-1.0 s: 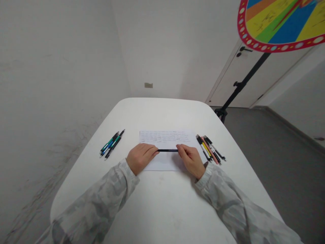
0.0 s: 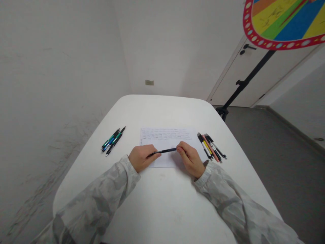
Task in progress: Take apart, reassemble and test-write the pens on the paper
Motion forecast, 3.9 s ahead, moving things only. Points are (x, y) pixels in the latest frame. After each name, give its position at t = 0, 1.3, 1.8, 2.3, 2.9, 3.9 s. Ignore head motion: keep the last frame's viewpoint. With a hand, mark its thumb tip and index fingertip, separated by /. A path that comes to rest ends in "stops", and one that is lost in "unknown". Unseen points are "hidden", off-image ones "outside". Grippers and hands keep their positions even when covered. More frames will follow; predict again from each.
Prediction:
dark blue pen: (164, 152) (161, 152) (159, 150) (156, 148) (158, 155) (157, 151)
left hand: (160, 154)/(158, 156) (160, 152)/(157, 152) (160, 151)/(155, 152) (157, 149)/(155, 150) (165, 156)/(167, 153) (159, 151)/(160, 149)
right hand: (178, 148)/(178, 154) (173, 151)/(171, 153) (177, 147)/(174, 145) (178, 146)/(177, 143) (169, 154)/(167, 153) (179, 148)/(176, 148)

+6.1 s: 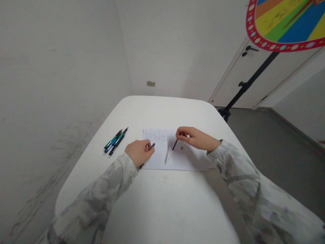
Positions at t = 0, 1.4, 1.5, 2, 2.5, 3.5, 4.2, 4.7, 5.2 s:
dark blue pen: (152, 146) hidden hidden hidden (151, 164) (154, 145) stops
pen refill with black front section: (173, 148) (173, 152) (173, 152) (166, 148) (159, 144) (166, 151) stops
left hand: (152, 148)/(149, 151) (163, 153)/(158, 155) (171, 154)/(165, 154) (175, 159)/(170, 153) (156, 149)/(154, 149) (160, 154)/(161, 154) stops
right hand: (176, 137)/(179, 141) (180, 152)/(177, 148) (179, 152)/(176, 149) (178, 153)/(178, 152) (179, 150)/(179, 149) (175, 145)/(176, 147) (175, 146)/(177, 147) (175, 145)/(174, 145) (175, 145)/(174, 145)

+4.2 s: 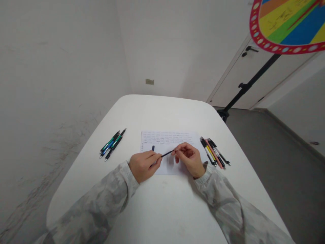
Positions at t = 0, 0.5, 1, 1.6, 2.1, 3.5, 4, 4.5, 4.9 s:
dark blue pen: (153, 149) (153, 149) (153, 149) (153, 149) (153, 154) (160, 153) stops
pen refill with black front section: (166, 155) (165, 155) (165, 154) (165, 156) (173, 145) hidden hidden hidden hidden
left hand: (160, 158)/(162, 158) (160, 158)/(162, 157) (160, 158)/(161, 156) (161, 159)/(163, 155) (151, 156)/(149, 156) (157, 155)/(157, 153) stops
right hand: (176, 151)/(177, 151) (175, 150)/(174, 149) (175, 150)/(173, 150) (170, 155)/(169, 153) (180, 144)/(180, 144) (170, 154)/(169, 151) (184, 151)/(183, 144) (176, 149)/(175, 147) (173, 153)/(172, 151)

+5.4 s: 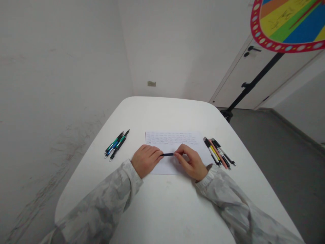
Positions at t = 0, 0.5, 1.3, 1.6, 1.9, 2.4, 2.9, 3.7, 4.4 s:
dark blue pen: (166, 155) (168, 157) (167, 158) (168, 156) (165, 154) (185, 147) (201, 136) (204, 136) (189, 142)
right hand: (175, 153)/(176, 158) (175, 154)/(180, 163) (173, 156)/(183, 167) (180, 151)/(184, 163) (175, 156)/(172, 150) (185, 148)/(180, 153) (210, 126)/(203, 145) (213, 128)/(205, 144) (193, 127)/(185, 139)

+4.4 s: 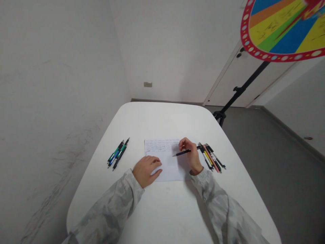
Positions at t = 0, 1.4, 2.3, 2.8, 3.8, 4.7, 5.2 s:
dark blue pen: (185, 152) (186, 152) (186, 152) (187, 152) (196, 157) (205, 161) (206, 159)
left hand: (161, 169)/(162, 165) (161, 170)/(162, 166) (161, 169)/(162, 166) (160, 169)/(162, 166) (161, 169)/(162, 166) (160, 170)/(162, 166) (124, 157)/(119, 158)
right hand: (189, 138)/(182, 148) (176, 150)/(180, 153) (178, 150)/(181, 153) (178, 149)/(182, 153) (195, 163)/(190, 147) (204, 168)/(195, 150) (191, 167)/(186, 161)

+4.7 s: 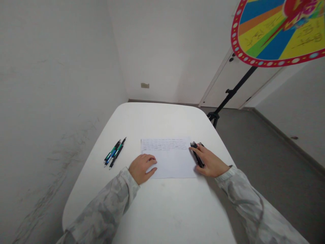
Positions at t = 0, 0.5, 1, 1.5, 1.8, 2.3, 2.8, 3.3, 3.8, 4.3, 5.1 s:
black pen: (116, 157) (122, 158) (128, 159) (166, 158) (165, 158) (164, 161) (163, 161) (163, 161) (163, 160) (160, 160) (159, 157)
left hand: (156, 167)/(158, 164) (120, 156)/(115, 157) (125, 162)/(126, 163) (159, 159)/(160, 158) (157, 158)/(157, 159) (158, 163)/(156, 161) (158, 163)/(157, 162) (159, 163)/(157, 161) (159, 162)/(157, 161) (155, 157)/(152, 163) (154, 155)/(150, 162)
right hand: (198, 165)/(190, 148) (185, 165)/(180, 159) (180, 163)/(175, 159) (174, 153)/(177, 163) (175, 156)/(177, 165) (177, 156)/(178, 164) (174, 157)/(176, 165) (173, 157)/(175, 164) (172, 158)/(174, 164) (174, 157)/(173, 162) (167, 160)/(166, 155)

